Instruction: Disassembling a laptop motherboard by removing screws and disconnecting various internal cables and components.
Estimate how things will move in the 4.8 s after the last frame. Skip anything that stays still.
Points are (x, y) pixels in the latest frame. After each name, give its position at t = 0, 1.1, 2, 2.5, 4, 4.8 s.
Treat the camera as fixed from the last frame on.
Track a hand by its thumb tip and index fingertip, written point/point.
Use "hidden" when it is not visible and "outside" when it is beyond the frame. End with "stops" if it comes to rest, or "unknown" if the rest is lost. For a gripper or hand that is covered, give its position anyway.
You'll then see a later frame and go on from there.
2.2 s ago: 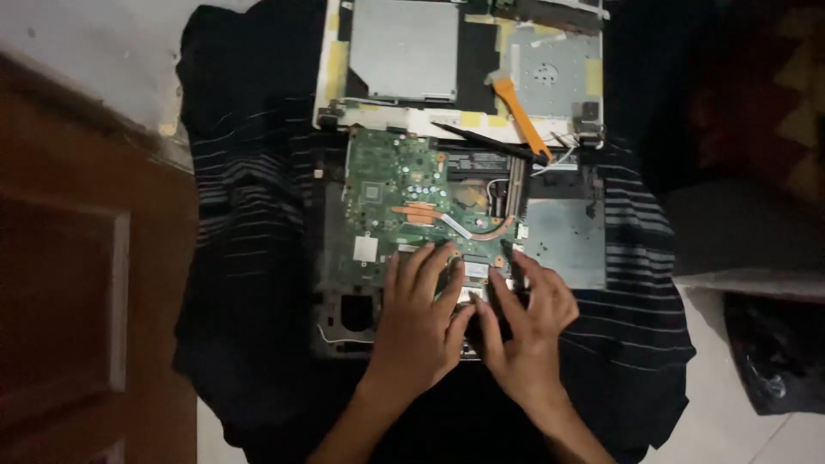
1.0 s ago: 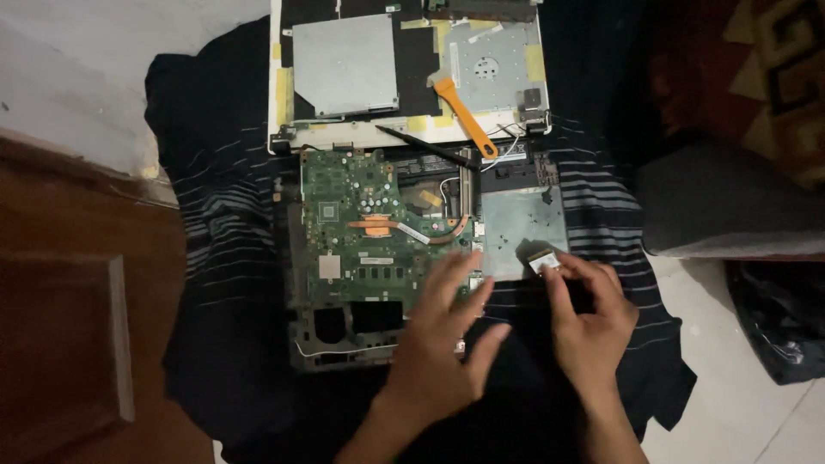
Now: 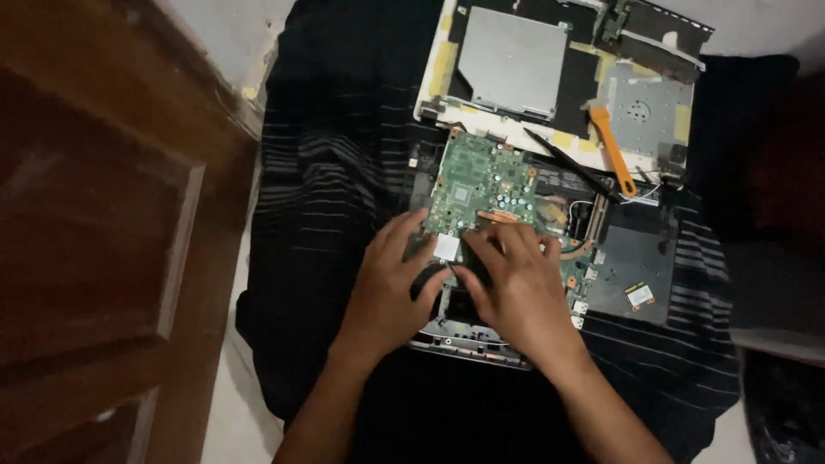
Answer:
small square silver metal plate: (446, 247) (446, 246) (450, 252) (444, 257) (634, 254) (621, 259)
left hand: (451, 271)/(439, 237) (463, 292)/(442, 244) (459, 294)/(448, 246) (442, 270)/(437, 237) (447, 270)/(450, 242) (438, 227)/(435, 191)
right hand: (457, 273)/(466, 242) (452, 263)/(458, 242) (454, 266)/(463, 252) (449, 278)/(453, 247) (642, 275)/(642, 257) (632, 284)/(633, 245)

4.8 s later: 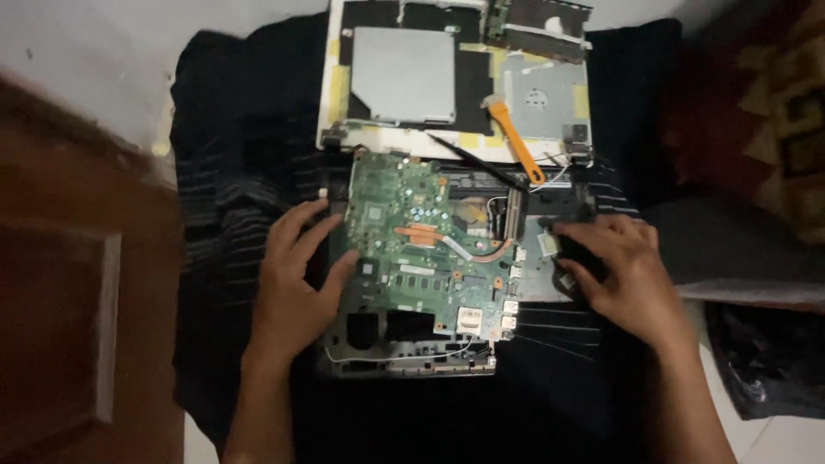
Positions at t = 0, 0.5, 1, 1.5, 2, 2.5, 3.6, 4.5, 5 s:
thin black screwdriver: (478, 162) (478, 162) (478, 162) (478, 162) (478, 162) (481, 171) (497, 208) (496, 210) (484, 226)
left hand: (352, 253)/(341, 217) (353, 262)/(339, 228) (332, 244)/(322, 219) (320, 205)/(309, 201) (326, 174)/(324, 179) (368, 222)/(365, 214) (435, 220)/(442, 200) (433, 251)/(446, 213) (446, 256)/(443, 194)
right hand: (563, 267)/(555, 228) (563, 238)/(562, 214) (591, 186)/(609, 209) (592, 186)/(601, 193) (581, 188)/(588, 211) (545, 198)/(540, 188) (509, 206)/(508, 200) (505, 206)/(508, 202) (483, 229)/(523, 234)

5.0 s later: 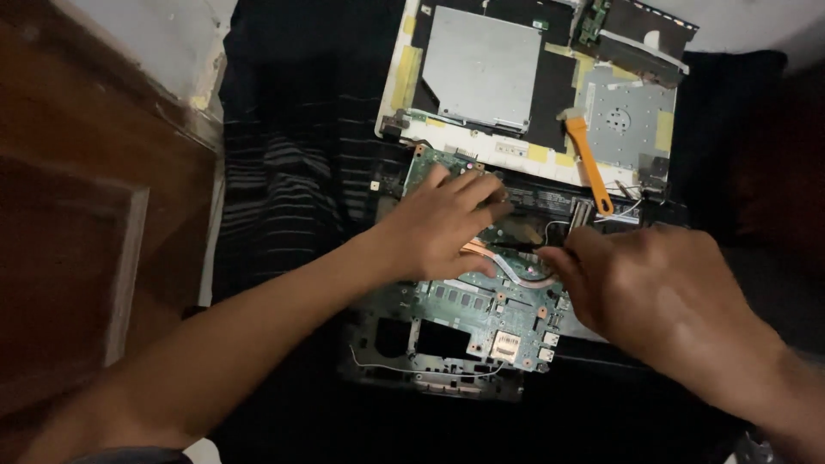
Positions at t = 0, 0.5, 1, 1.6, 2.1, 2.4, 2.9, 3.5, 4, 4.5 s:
thin black screwdriver: (543, 250) (533, 245) (525, 243) (526, 243) (525, 242) (524, 241) (523, 240) (526, 239) (524, 240) (535, 236)
left hand: (497, 276)/(503, 208) (486, 290)/(506, 218) (487, 287)/(506, 214) stops
right hand: (551, 260)/(593, 272) (554, 259)/(543, 266) (548, 246)/(516, 227) (553, 234)/(525, 239) (517, 264)/(515, 259) (521, 257)/(538, 270) (536, 246)/(491, 211) (535, 252)/(514, 228) (535, 243)/(510, 223) (536, 239)/(530, 223)

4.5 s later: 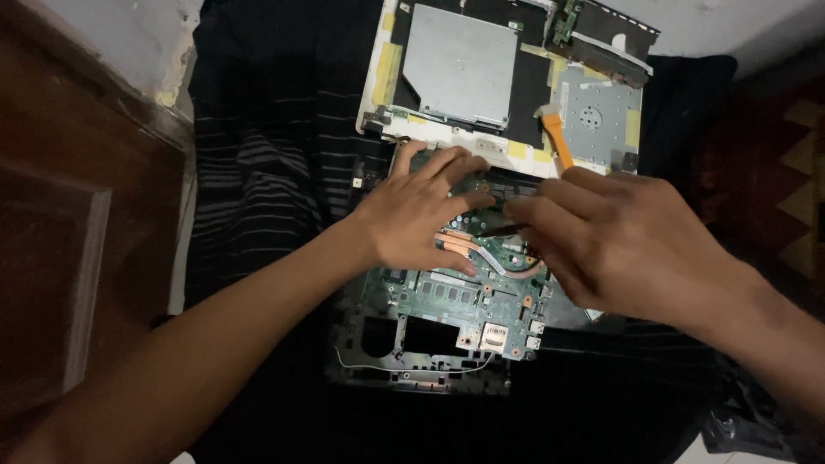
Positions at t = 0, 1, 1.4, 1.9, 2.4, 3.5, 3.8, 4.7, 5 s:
thin black screwdriver: (521, 228) (540, 230) (533, 232) (531, 234) (532, 230) (529, 231) (527, 234) (540, 233) (559, 229)
left hand: (473, 275)/(494, 201) (474, 273)/(476, 207) (473, 273)/(484, 200) (474, 273)/(487, 201) (475, 273)/(480, 203) (474, 275)/(483, 203) (472, 274)/(465, 212) (473, 272)/(487, 200) (480, 247)/(492, 204)
right hand: (525, 229)/(518, 213) (551, 231)/(545, 217) (541, 234)/(535, 221) (539, 234)/(536, 225) (538, 223)/(542, 209) (551, 245)/(531, 227) (535, 238)/(546, 242) (555, 244)/(554, 234) (582, 236)/(579, 233)

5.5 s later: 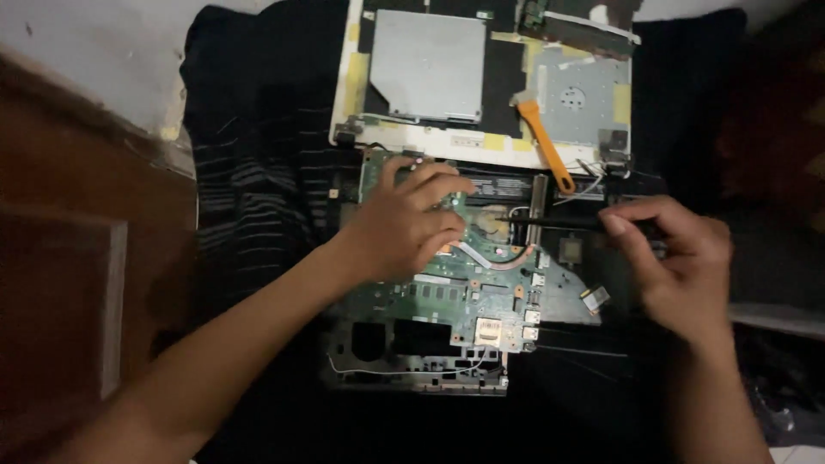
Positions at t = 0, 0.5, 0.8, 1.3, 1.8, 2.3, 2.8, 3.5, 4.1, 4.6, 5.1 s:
thin black screwdriver: (577, 224) (580, 249) (582, 257) (579, 257) (543, 248) (547, 245) (628, 216) (676, 222) stops
left hand: (457, 236)/(456, 231) (464, 238)/(455, 235) (467, 241)/(453, 228) (457, 231)/(452, 233) (445, 248)/(451, 232) (452, 250)/(454, 231) (499, 258)/(491, 246) (555, 277)/(547, 273) (558, 285)/(555, 281) (552, 271)/(554, 261) (551, 273)/(571, 260)
right hand: (609, 218)/(612, 222) (604, 239)/(600, 241) (602, 245)/(593, 246) (598, 248)/(586, 248) (564, 254)/(554, 242) (570, 244)/(560, 235) (651, 222)/(651, 215) (710, 223)/(704, 216) stops

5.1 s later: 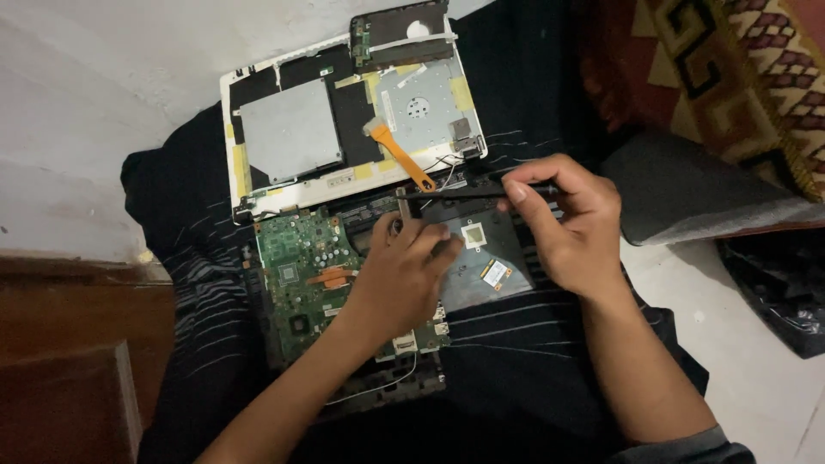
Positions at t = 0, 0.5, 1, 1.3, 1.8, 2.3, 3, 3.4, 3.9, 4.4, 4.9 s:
thin black screwdriver: (483, 195) (483, 195) (483, 197) (482, 199) (478, 202) (418, 229) (304, 271) stops
left hand: (440, 266)/(455, 247) (465, 277)/(460, 246) (438, 283)/(455, 266) (432, 290)/(456, 270) (361, 275)/(378, 244) (334, 290)/(334, 246) (330, 277)/(334, 239) (327, 278)/(327, 253) (331, 278)/(330, 258) (330, 277)/(328, 261) (330, 276)/(332, 255)
right hand: (512, 183)/(505, 181) (511, 183)/(504, 181) (511, 184)/(504, 182) (508, 184)/(501, 183) (493, 197)/(495, 187) (431, 228)/(436, 221) (309, 275)/(312, 266) (314, 274)/(314, 268) (314, 271)/(312, 266) stops

